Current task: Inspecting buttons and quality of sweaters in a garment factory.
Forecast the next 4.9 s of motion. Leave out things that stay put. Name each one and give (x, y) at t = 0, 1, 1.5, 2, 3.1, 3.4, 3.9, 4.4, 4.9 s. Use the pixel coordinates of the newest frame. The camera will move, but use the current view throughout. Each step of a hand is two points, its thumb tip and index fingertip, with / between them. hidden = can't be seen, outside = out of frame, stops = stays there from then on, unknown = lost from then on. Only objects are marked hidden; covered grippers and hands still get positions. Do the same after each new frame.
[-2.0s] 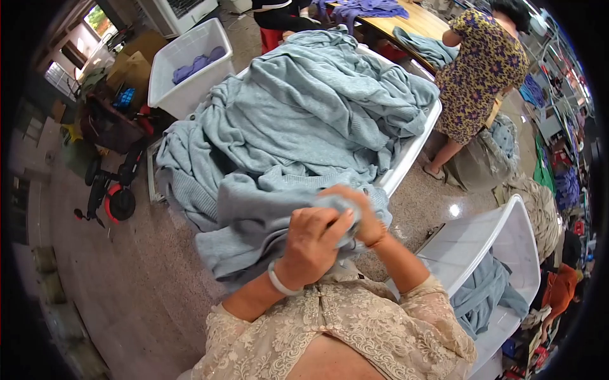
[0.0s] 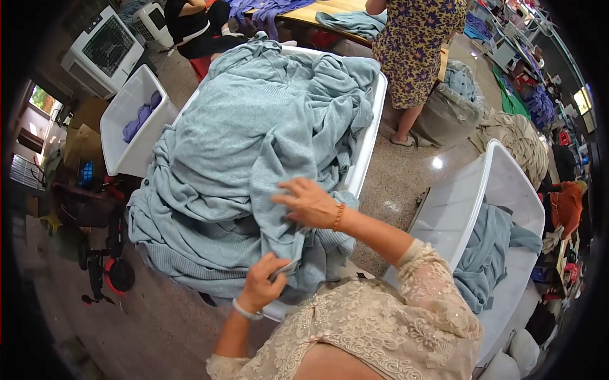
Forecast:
light blue buttoned cardigan: (284, 195) (304, 176) (220, 215) (237, 228) (248, 238) (266, 204) (283, 156) (231, 185) (247, 236)
left hand: (279, 272)/(285, 262) (218, 266)/(218, 268) (181, 330)/(182, 315) (196, 314)/(198, 303) (224, 329)/(218, 319) (268, 318)/(274, 310) (127, 172)/(132, 175) (58, 238)/(57, 215) (281, 290)/(267, 265)
right hand: (292, 216)/(278, 202) (367, 78)/(367, 70) (178, 136)/(160, 91) (283, 288)/(257, 282) (270, 213)/(257, 182) (234, 173)/(217, 161) (340, 86)/(336, 71) (370, 185)/(360, 164) (330, 254)/(310, 242)

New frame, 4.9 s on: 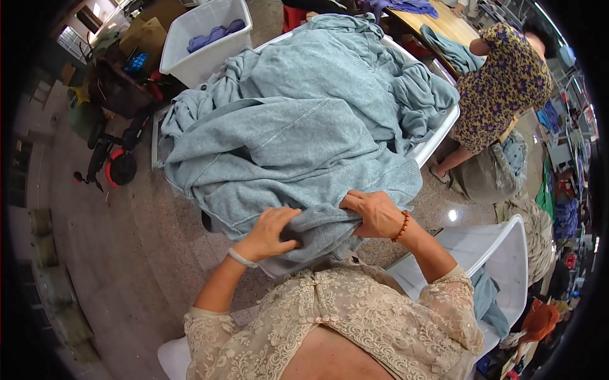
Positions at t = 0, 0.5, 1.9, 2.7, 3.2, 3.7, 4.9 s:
light blue buttoned cardigan: (290, 176) (289, 184) (302, 153) (320, 170) (302, 178) (291, 185) (292, 189)
left hand: (292, 241)/(292, 212) (245, 266)/(239, 254) (179, 117)/(183, 100) (210, 168)/(213, 153) (242, 177)/(246, 161) (222, 197)/(226, 179) (269, 240)/(260, 228)
right hand: (356, 227)/(346, 208) (394, 217)/(392, 203) (353, 41)/(340, 36) (331, 77)/(331, 71) (339, 168)/(330, 144) (296, 156)/(284, 139) (381, 187)/(383, 163)

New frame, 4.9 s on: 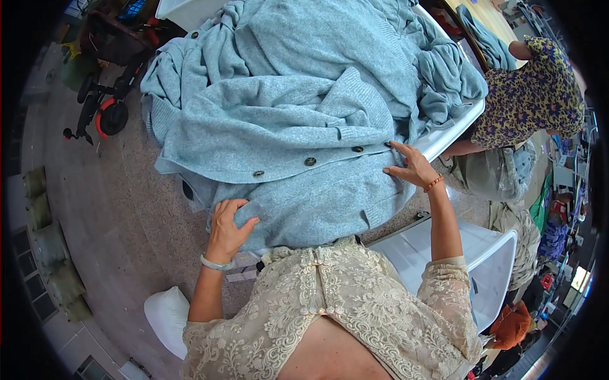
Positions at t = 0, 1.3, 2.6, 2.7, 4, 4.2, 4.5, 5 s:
light blue buttoned cardigan: (285, 161) (293, 152) (298, 147) (299, 149) (314, 144) (310, 148) (306, 153) (311, 148)
left hand: (254, 219)/(245, 204) (261, 212)/(261, 203) (269, 200)/(272, 196) (270, 206)/(273, 199) (308, 174)/(303, 167) (305, 165)/(304, 164) (302, 164)/(305, 162) (308, 170)/(306, 167)
right hand: (386, 172)/(393, 144) (274, 207)/(270, 200) (277, 209)/(275, 191) (279, 209)/(276, 191) (315, 191)/(318, 184) (327, 191)/(330, 186) (332, 191)/(335, 191) (330, 193)/(333, 185)

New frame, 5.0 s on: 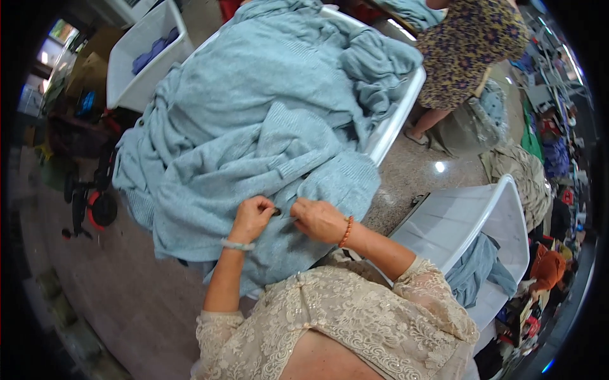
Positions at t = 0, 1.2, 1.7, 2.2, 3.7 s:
left hand: (273, 209)/(271, 207) (274, 207)/(274, 209) (269, 207)/(272, 208) (270, 211)/(273, 206) (247, 212)/(239, 226)
right hand: (296, 223)/(296, 215) (286, 223)/(284, 216) (283, 218)/(280, 211) (285, 218)/(282, 209) (281, 215)/(281, 210)

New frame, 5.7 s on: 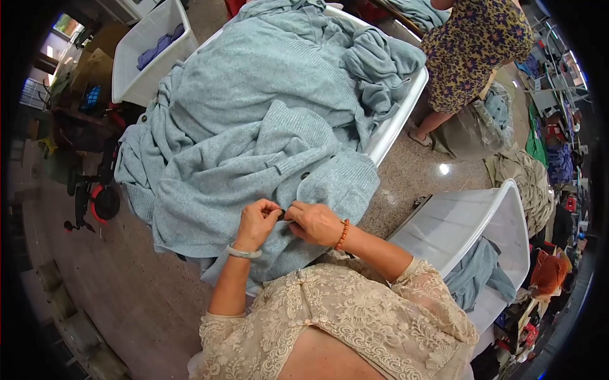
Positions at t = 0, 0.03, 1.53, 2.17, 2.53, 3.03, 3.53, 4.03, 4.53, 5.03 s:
left hand: (279, 210)/(277, 209) (278, 210)/(276, 209) (263, 212)/(263, 213) (270, 222)/(262, 209) (278, 221)/(267, 201) (279, 216)/(275, 205) (272, 212)/(271, 210) (269, 216)/(266, 215) (267, 218)/(264, 219) (262, 215)/(260, 217)
right hand: (294, 226)/(291, 218) (294, 226)/(291, 218) (277, 215)/(273, 206) (294, 224)/(292, 218) (295, 225)/(292, 218) (295, 225)/(292, 218) (294, 224)/(289, 217) (281, 220)/(276, 207) (276, 218)/(276, 211) (276, 214)/(272, 204)

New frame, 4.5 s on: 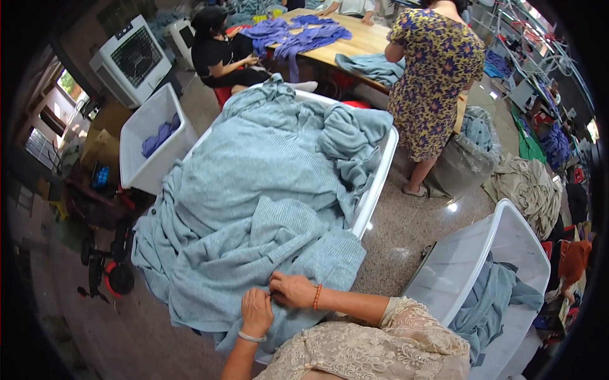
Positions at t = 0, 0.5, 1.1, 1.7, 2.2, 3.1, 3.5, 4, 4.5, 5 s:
light blue buttoned cardigan: (265, 266) (264, 266) (273, 243) (273, 243) (273, 243) (273, 243) (273, 243) (273, 243) (271, 283) (260, 285)
red thread snips: hidden (460, 96) (460, 96) (460, 96) (460, 96) (467, 152) (467, 180) (412, 201) (377, 206) (278, 290)
left hand: (268, 297)/(266, 298) (264, 295)/(262, 296) (259, 273)/(255, 272) (354, 217)/(351, 211) (367, 174)/(359, 164) (391, 131)/(379, 119) (404, 186)/(395, 177) (302, 283)/(289, 278) (277, 309)/(257, 299) (284, 313)/(280, 307)
right hand: (276, 296)/(276, 290) (275, 293)/(271, 285) (355, 218)/(352, 215) (430, 186)/(428, 187) (455, 134)/(456, 133) (454, 116)/(454, 118) (466, 171)/(466, 176) (411, 200)/(413, 204) (379, 217)/(382, 211) (296, 289)/(287, 284)

